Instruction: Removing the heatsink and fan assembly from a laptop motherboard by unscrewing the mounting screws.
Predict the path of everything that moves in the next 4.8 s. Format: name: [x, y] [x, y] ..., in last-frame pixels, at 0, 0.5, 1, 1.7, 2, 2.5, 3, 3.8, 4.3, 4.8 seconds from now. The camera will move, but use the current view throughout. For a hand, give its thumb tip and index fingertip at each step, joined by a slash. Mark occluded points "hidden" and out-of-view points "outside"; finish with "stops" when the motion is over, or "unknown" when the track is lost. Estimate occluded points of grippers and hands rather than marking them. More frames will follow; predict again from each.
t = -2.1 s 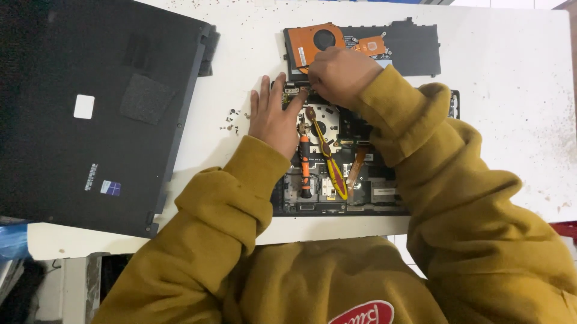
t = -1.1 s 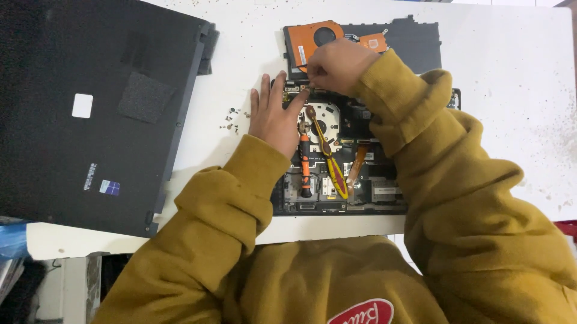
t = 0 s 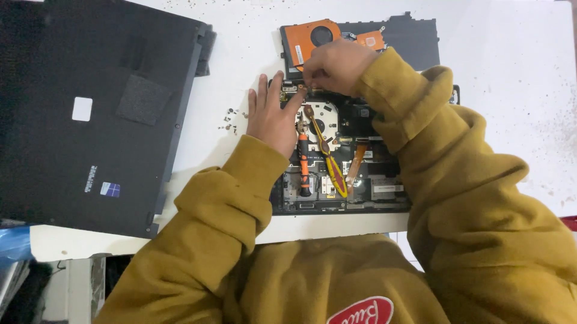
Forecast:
left hand: [282, 121]/[303, 90] [283, 113]/[304, 88] [282, 112]/[305, 88] [280, 102]/[293, 86] [280, 107]/[293, 86] [284, 106]/[297, 89] stops
right hand: [312, 81]/[310, 85] [316, 78]/[313, 81] [315, 79]/[313, 79] [309, 76]/[316, 82] [313, 72]/[314, 82] [320, 70]/[316, 77] [317, 75]/[322, 81] stops

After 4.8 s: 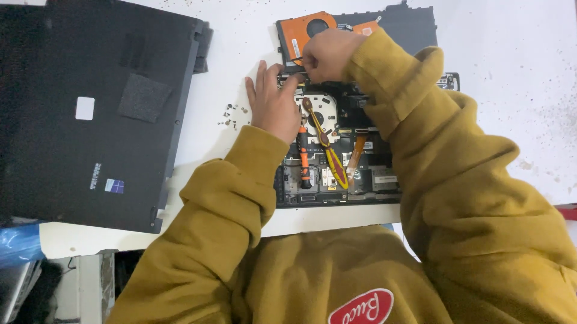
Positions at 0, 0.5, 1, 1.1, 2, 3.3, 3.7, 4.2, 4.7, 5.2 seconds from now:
left hand: [283, 103]/[299, 81] [281, 102]/[304, 78] [280, 101]/[298, 82] [281, 103]/[298, 82] [284, 105]/[298, 79] [278, 100]/[296, 83] [279, 101]/[301, 83] [290, 82]/[296, 80] [302, 76]/[299, 80] [300, 76]/[298, 74]

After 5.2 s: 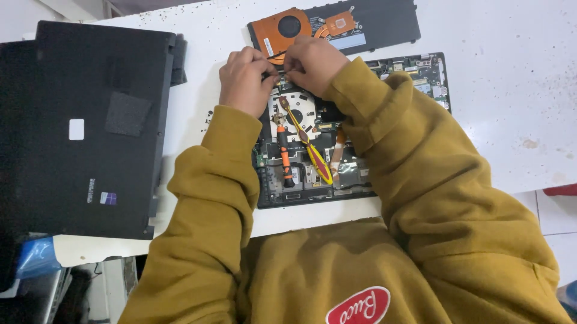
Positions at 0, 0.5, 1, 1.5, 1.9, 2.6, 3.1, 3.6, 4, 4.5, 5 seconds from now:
left hand: [277, 77]/[274, 75] [278, 75]/[275, 76] [275, 71]/[275, 73] [267, 76]/[274, 74] [268, 78]/[275, 73] [267, 80]/[275, 75] [260, 84]/[266, 80] [262, 80]/[270, 79] [305, 78]/[301, 65] [291, 74]/[296, 80] [292, 72]/[297, 79]
right hand: [291, 74]/[290, 70] [287, 72]/[291, 70] [289, 60]/[289, 59] [313, 70]/[310, 74] [303, 73]/[308, 70] [312, 70]/[312, 77] [323, 40]/[313, 41] [378, 21]/[359, 34] [357, 67]/[338, 74] [347, 74]/[331, 75] [347, 74]/[332, 72]

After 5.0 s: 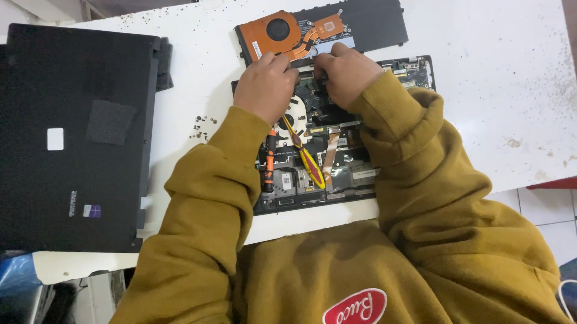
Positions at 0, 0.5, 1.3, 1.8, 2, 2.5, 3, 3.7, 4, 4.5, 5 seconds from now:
yellow and red toothbrush: [299, 148] [299, 148] [299, 148] [299, 145] [296, 143] [318, 137] [384, 64] [351, 55] [184, 143] [422, 68] [457, 104]
left hand: [280, 76]/[286, 83] [281, 78]/[286, 86] [297, 72]/[295, 64] [260, 49]/[267, 36] [260, 52]/[268, 40] [296, 94]/[313, 86] [303, 113]/[326, 88] [348, 165]/[365, 153] [351, 157]/[359, 148] [290, 119]/[299, 108] [276, 128]/[266, 118]
right hand: [336, 77]/[320, 75] [334, 77]/[322, 74] [323, 77]/[321, 73] [290, 131]/[276, 112] [303, 141]/[278, 118] [326, 144]/[310, 126] [397, 60]/[394, 47] [363, 32]/[372, 13] [260, 132]/[242, 113] [428, 83]/[424, 61] [456, 107]/[462, 85]

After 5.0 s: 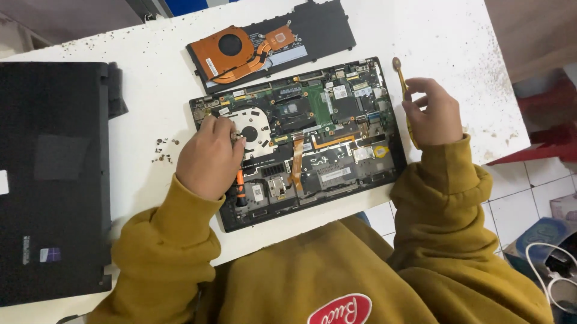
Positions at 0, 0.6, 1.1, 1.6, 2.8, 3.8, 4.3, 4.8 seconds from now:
yellow and red toothbrush: [408, 101] [398, 110] [400, 109] [400, 109] [400, 109] [410, 93] [338, 109] [335, 123]
orange and black screwdriver: [240, 172] [240, 172] [248, 166] [263, 171] [248, 148] stops
left hand: [241, 143]/[230, 134] [238, 143]/[231, 130] [238, 144]/[235, 130] [248, 144]/[241, 131] [248, 140]/[239, 118] [254, 150]/[238, 121] stops
right hand: [407, 104]/[409, 83] [402, 108]/[397, 92] [417, 115]/[404, 100] [256, 196]/[251, 194] [349, 140]/[338, 126] [411, 106]/[414, 81] [348, 130]/[339, 108] [344, 138]/[333, 119]

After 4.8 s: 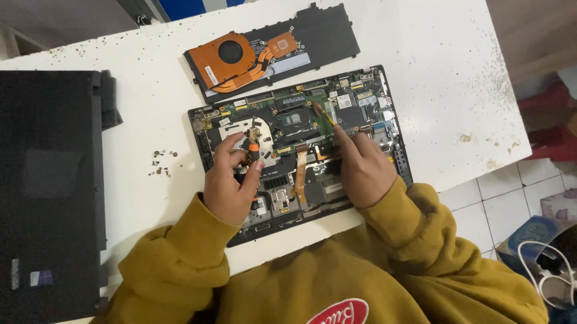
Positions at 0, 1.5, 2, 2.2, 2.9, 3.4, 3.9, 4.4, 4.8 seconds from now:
yellow and red toothbrush: [340, 133] [342, 148] [325, 153] [331, 129] [314, 146] [309, 159] [316, 169] [323, 160] [314, 135]
orange and black screwdriver: [254, 169] [253, 168] [253, 169] [253, 169] [249, 167] [244, 165] stops
left hand: [255, 162]/[239, 136] [256, 162]/[240, 136] [255, 162]/[239, 136] [255, 162]/[240, 137] [250, 159]/[233, 135] [247, 157]/[228, 133] stops
right hand: [348, 148]/[338, 128] [352, 167]/[340, 147] [332, 169]/[317, 149] [336, 151]/[325, 130] [322, 166]/[309, 145] [325, 173]/[308, 155] [329, 182]/[315, 165] [336, 175]/[321, 158] [323, 150]/[310, 131]

